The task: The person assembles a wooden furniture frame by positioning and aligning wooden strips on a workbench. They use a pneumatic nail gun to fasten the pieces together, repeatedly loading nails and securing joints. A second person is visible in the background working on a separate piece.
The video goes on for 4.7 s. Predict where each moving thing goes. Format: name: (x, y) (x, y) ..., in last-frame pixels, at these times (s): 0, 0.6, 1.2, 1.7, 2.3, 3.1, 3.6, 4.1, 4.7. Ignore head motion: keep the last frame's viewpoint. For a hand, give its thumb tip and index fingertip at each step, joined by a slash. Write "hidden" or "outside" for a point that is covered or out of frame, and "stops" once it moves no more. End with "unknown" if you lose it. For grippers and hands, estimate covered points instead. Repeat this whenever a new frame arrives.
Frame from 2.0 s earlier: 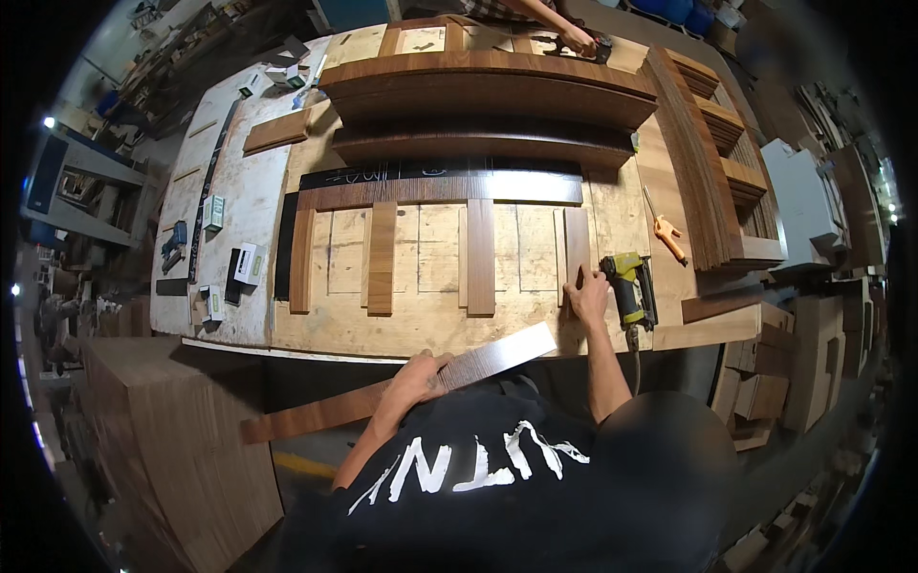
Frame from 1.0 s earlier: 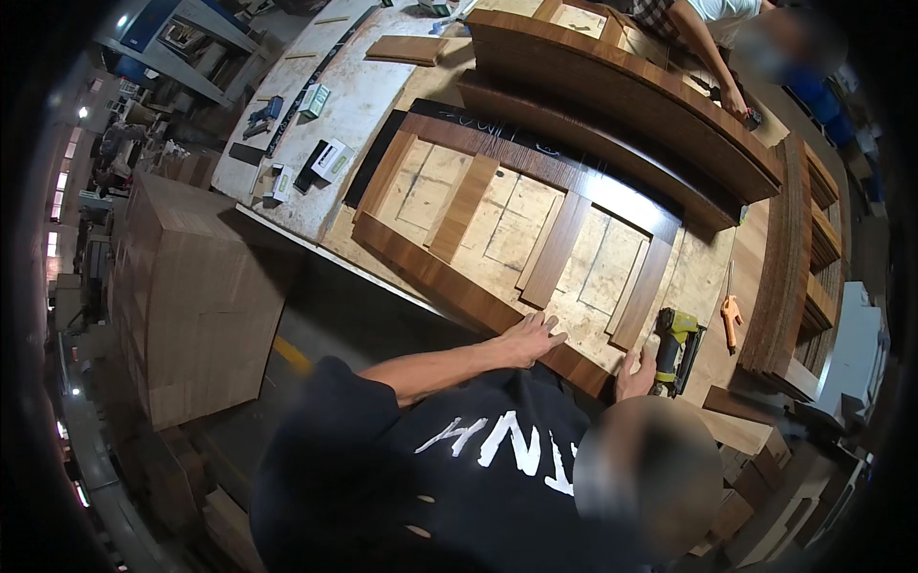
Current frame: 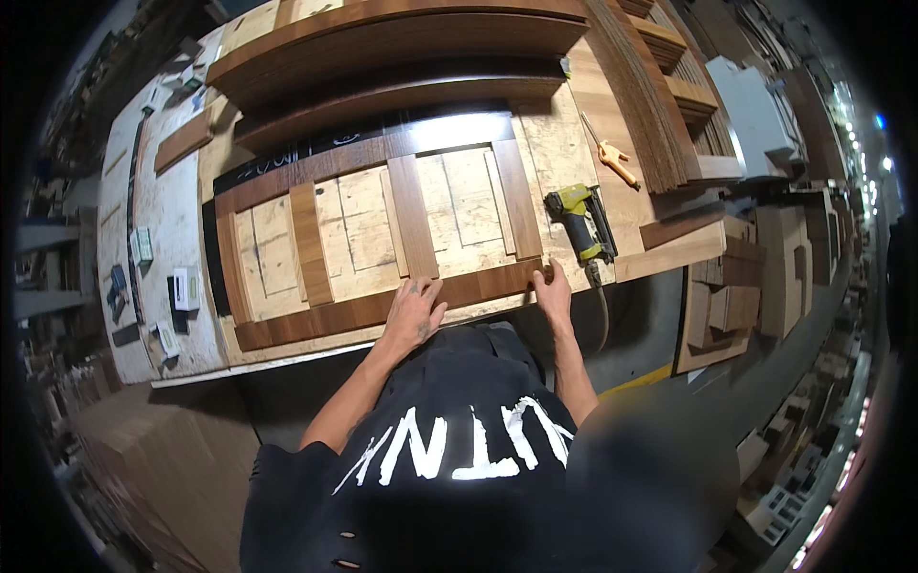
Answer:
long brown wooden strip: (390, 307) (387, 325) stops
yellow pneumatic nail gun: (579, 223) (579, 223) (579, 223) (579, 223) (579, 223) (587, 207) (545, 124) (539, 134) (539, 131)
short brown wooden strip: (516, 198) (513, 192) (513, 181) (514, 177) (518, 189) stops
left hand: (442, 306)/(439, 282) (473, 212)/(468, 193) (503, 179)/(476, 151) (518, 196)/(490, 162) (522, 192)/(492, 160) (523, 179)/(493, 157) (517, 191)/(495, 161) stops
right hand: (535, 271)/(550, 258) (520, 227)/(531, 202) (515, 182)/(518, 170) (521, 165)/(511, 154) (522, 168)/(512, 152) (583, 226)/(595, 188) (536, 141)/(544, 140) (541, 147)/(540, 144) (542, 146)/(540, 141)

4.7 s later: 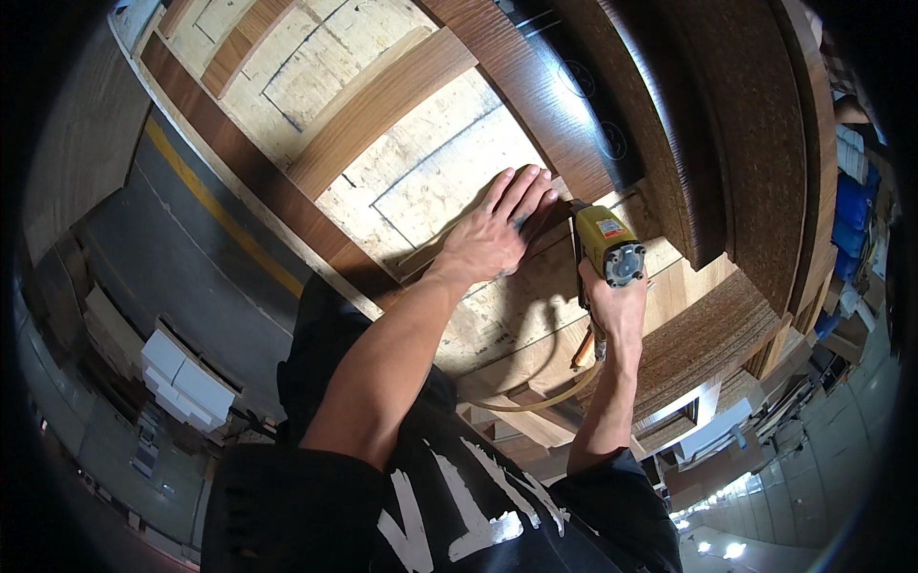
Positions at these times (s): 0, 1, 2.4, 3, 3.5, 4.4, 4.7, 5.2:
yellow pneumatic nail gun: (607, 248) (604, 255) (513, 83) (501, 88) (493, 74) (471, 45) (482, 102) (419, 398)
short brown wooden strip: (502, 251) (501, 248) (477, 254) stops
left hand: (510, 237)/(542, 190) (508, 238)/(525, 200) (419, 112)/(425, 70) unknown
right hand: (584, 262)/(593, 250) (583, 263)/(590, 248) (490, 129)/(515, 127) (476, 134)/(505, 125) (476, 121)/(505, 113) (470, 82)/(490, 83) (482, 125)/(505, 137) (447, 348)/(455, 335)

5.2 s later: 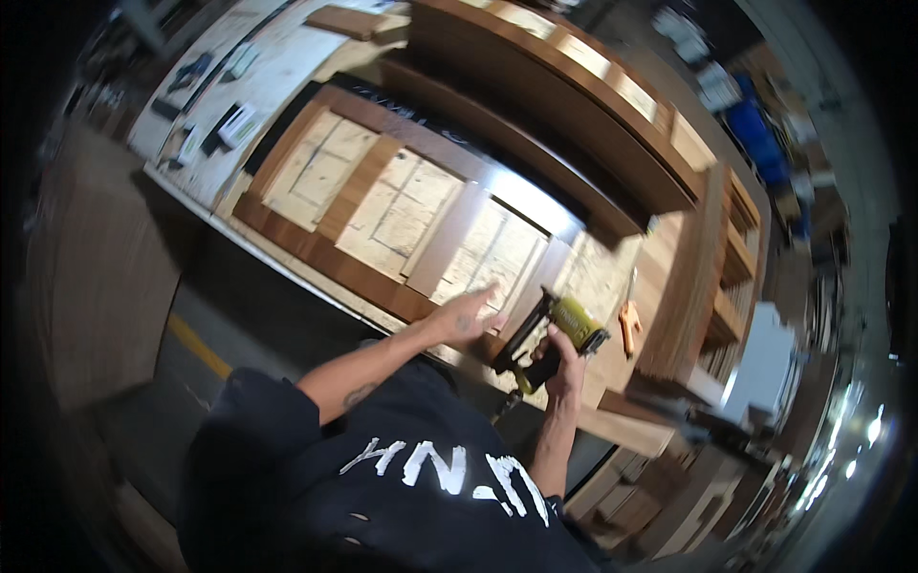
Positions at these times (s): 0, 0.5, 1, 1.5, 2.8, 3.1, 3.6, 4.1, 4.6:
yellow pneumatic nail gun: (556, 337) (635, 378) (657, 419) (659, 425) (654, 454) (652, 456) (628, 447) (634, 447) (636, 444)
left hand: (502, 320)/(492, 281) (588, 382)/(601, 328) (581, 411)/(639, 367) (577, 416)/(618, 378) (541, 509)/(551, 412) (542, 494)/(551, 419) (496, 459)/(515, 409) (615, 464)/(663, 448) (637, 450)/(639, 432)
right hand: (551, 327)/(550, 325) (674, 410)/(650, 351) (673, 470)/(666, 389) (672, 478)/(656, 403) (669, 490)/(697, 419) (664, 490)/(690, 423) (652, 484)/(681, 423) (636, 464)/(649, 400) (627, 471)/(627, 420)

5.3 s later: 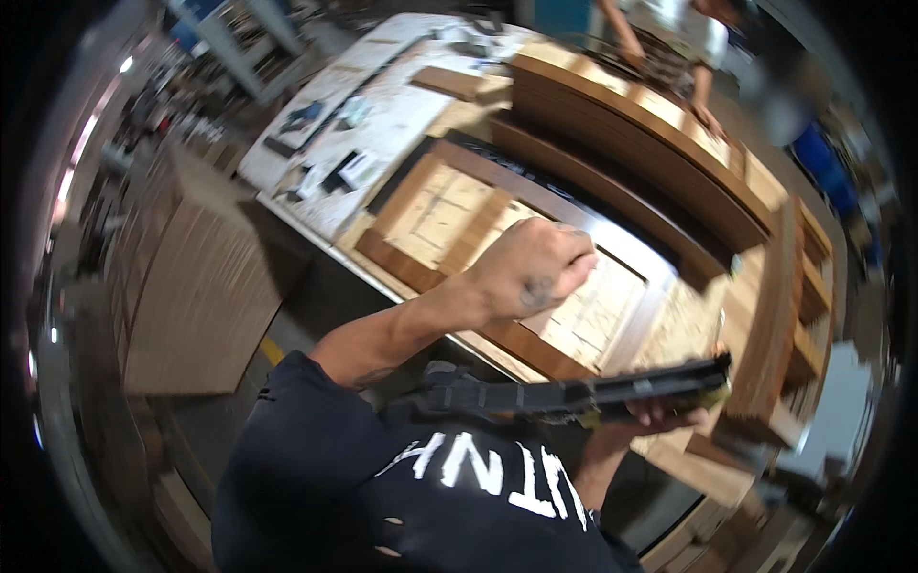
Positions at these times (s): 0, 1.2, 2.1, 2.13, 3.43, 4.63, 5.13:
yellow pneumatic nail gun: (617, 397) (437, 253) (432, 184) (432, 184) (452, 243) (654, 247) (649, 263)
strip of metal nails: hidden (368, 134) (391, 139) (392, 140) hidden hidden hidden
left hand: (590, 262)/(581, 259) (368, 132)/(376, 108) (380, 169)/(395, 115) (379, 171)/(395, 117) (401, 144)/(456, 170) unknown
right hand: (700, 421)/(688, 365) (496, 291)/(476, 211) (485, 279)/(435, 227) (482, 278)/(438, 219) (454, 270)/(441, 255) (649, 240)/(648, 249) (630, 272)/(642, 272)

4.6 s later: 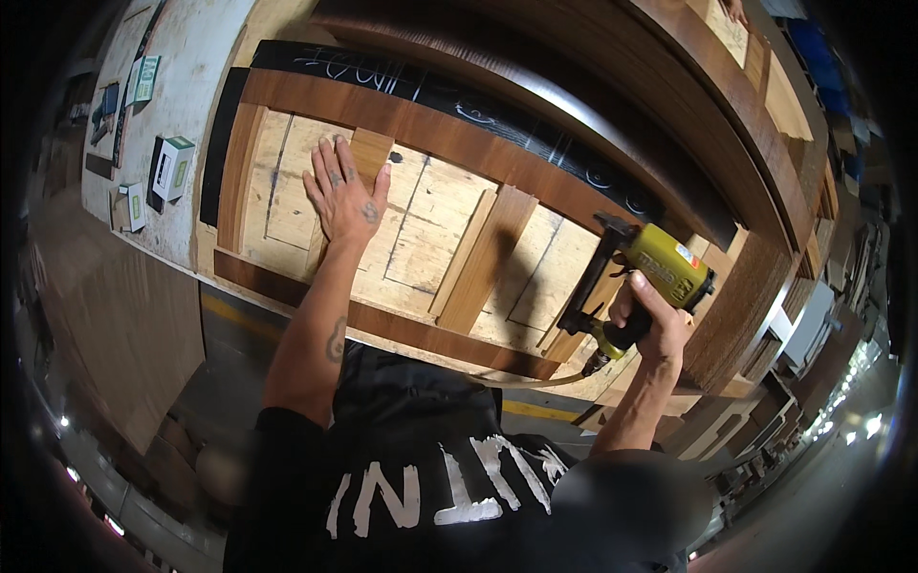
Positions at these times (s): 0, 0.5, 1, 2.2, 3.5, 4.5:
yellow pneumatic nail gun: (640, 284) (625, 313) (547, 384) (441, 165) (432, 149) (431, 165)
right hand: (636, 277)/(629, 272) (593, 335)/(611, 311) (512, 409)/(534, 381) (426, 198)/(441, 169) (416, 175)/(437, 160) (416, 175)/(434, 164)

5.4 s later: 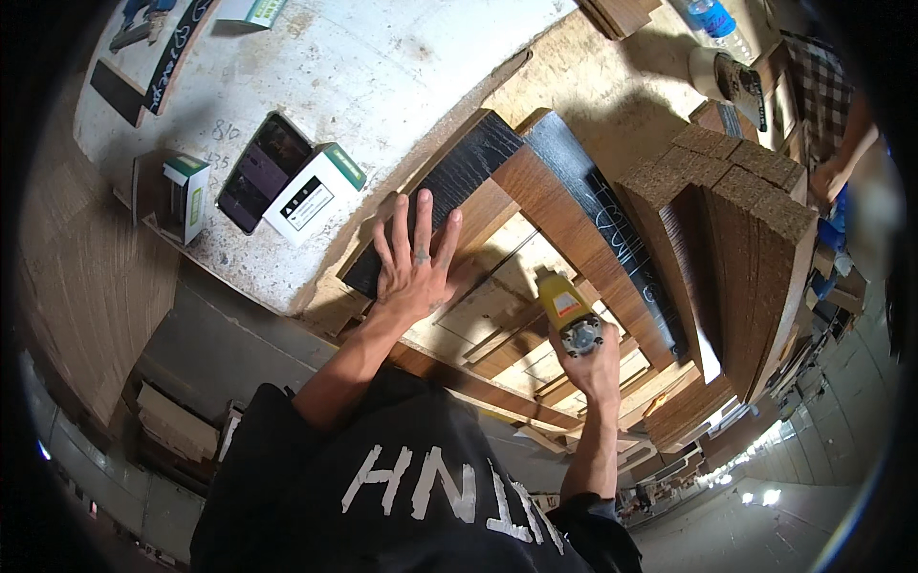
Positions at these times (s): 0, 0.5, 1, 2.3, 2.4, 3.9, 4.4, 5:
long brown wooden strip: (452, 380) (452, 380) (452, 380) (452, 380) (452, 380) (511, 374) (515, 384) (513, 389)
yellow pneumatic nail gun: (569, 315) (548, 265) (550, 263) (551, 395) (553, 399) (602, 407) stops
left hand: (467, 260)/(458, 211) (466, 266)/(458, 218) (467, 265)/(459, 218) (468, 245)/(455, 194) (452, 251)/(434, 206) (462, 345)/(450, 321) (540, 407)/(566, 397) (541, 404)/(564, 397)
right hand: (551, 340)/(572, 309) (520, 294)/(540, 258) (526, 292)/(548, 257) (528, 404)/(548, 387) (535, 410)/(554, 396) (561, 401)/(584, 398) (570, 397)/(577, 386) (567, 411)/(580, 394)

